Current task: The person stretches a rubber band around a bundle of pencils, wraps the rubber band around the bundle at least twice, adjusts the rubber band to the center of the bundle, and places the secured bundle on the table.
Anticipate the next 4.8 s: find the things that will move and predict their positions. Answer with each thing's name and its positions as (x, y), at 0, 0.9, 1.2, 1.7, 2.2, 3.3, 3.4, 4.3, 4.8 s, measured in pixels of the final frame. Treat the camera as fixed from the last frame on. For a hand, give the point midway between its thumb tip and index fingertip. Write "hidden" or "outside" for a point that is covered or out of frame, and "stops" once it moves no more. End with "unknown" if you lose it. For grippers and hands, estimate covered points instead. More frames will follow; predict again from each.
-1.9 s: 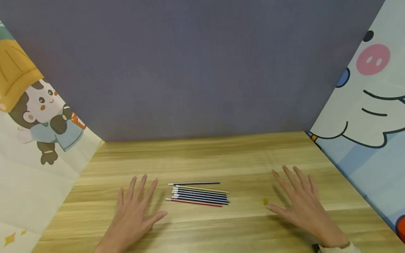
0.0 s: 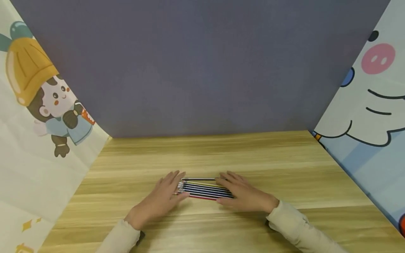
left hand: (187, 183) (174, 166) (176, 168) (173, 171) (175, 167) (186, 176) (187, 176) (187, 193) (187, 199)
right hand: (218, 189) (234, 167) (233, 168) (237, 170) (239, 168) (226, 175) (223, 177) (233, 197) (230, 196)

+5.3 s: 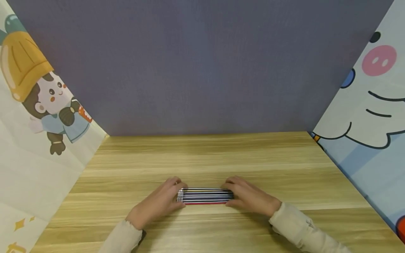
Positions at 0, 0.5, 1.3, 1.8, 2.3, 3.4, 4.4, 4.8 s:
bundle of pencils: (205, 196) (207, 196) (208, 195) (210, 203) (210, 202) (217, 209) stops
left hand: (188, 198) (194, 201) (198, 204) (206, 215) (212, 214) (232, 223) (235, 230) (234, 220)
right hand: (225, 198) (222, 201) (225, 203) (222, 209) (221, 206) (218, 170) (214, 176) (215, 178)

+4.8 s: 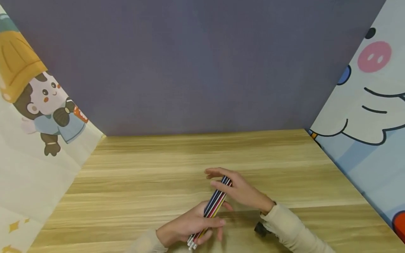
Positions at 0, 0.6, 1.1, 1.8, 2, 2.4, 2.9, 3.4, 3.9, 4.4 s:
bundle of pencils: (211, 210) (211, 207) (204, 197) (202, 199) (203, 199) (203, 200) (203, 200) (203, 201) (205, 203) (209, 211)
yellow rubber band: hidden hidden hidden (265, 199) (264, 196) (261, 191) (257, 198) (258, 199) (253, 194) (232, 186)
left hand: (230, 219) (229, 214) (219, 203) (217, 204) (217, 204) (217, 206) (217, 207) (218, 207) (219, 212) (223, 225)
right hand: (211, 177) (214, 169) (243, 174) (268, 201) (265, 195) (264, 192) (263, 196) (254, 193) (250, 194) (231, 188)

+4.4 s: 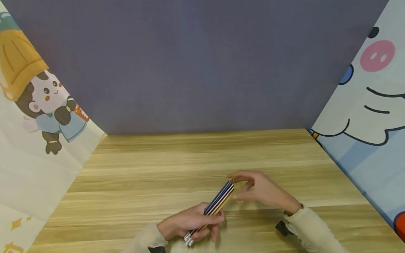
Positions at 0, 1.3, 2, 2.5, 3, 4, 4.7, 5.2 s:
bundle of pencils: (211, 210) (207, 205) (204, 198) (210, 206) (208, 205) (202, 193) (209, 204) (213, 211)
yellow rubber band: (234, 186) (230, 186) (224, 174) (233, 191) (230, 186) (224, 177) (234, 191) (234, 204)
left hand: (225, 225) (218, 220) (218, 209) (221, 218) (211, 213) (212, 203) (218, 220) (212, 219)
right hand: (233, 188) (233, 198) (231, 179) (230, 203) (227, 196) (230, 182) (234, 200) (234, 211)

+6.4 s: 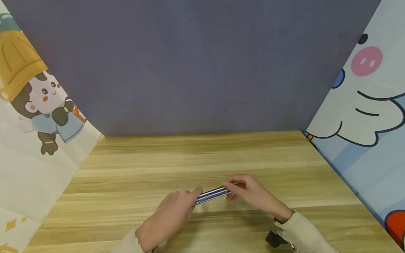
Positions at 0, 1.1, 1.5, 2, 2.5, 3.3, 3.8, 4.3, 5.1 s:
bundle of pencils: (208, 197) (205, 177) (206, 178) (206, 179) (212, 184) (203, 176) (206, 178) (206, 179) (215, 187)
yellow rubber band: (224, 190) (233, 174) (233, 176) (232, 178) (237, 184) (225, 174) (228, 177) (224, 178) (231, 187)
left hand: (198, 203) (182, 159) (180, 159) (180, 160) (187, 166) (178, 160) (181, 164) (181, 166) (190, 173)
right hand: (225, 189) (235, 173) (234, 177) (233, 180) (227, 188) (238, 175) (234, 181) (233, 181) (225, 189)

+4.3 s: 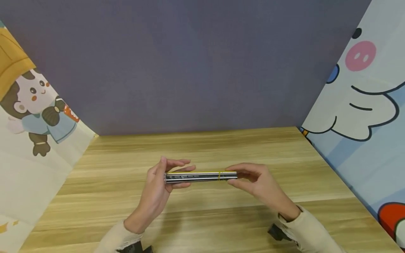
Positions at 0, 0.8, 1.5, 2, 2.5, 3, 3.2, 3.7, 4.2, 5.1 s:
bundle of pencils: (201, 177) (211, 185) (209, 184) (211, 189) (210, 193) (211, 193) (212, 191) (210, 196) (210, 194) (210, 191)
yellow rubber band: (220, 176) (227, 185) (222, 183) (220, 189) (220, 194) (218, 194) (219, 192) (216, 196) (213, 194) (213, 191)
left hand: (176, 165) (185, 172) (182, 173) (185, 176) (189, 178) (191, 179) (191, 178) (192, 181) (192, 178) (196, 193)
right hand: (229, 178) (221, 187) (224, 186) (218, 193) (214, 197) (215, 197) (217, 194) (211, 200) (213, 199) (224, 193)

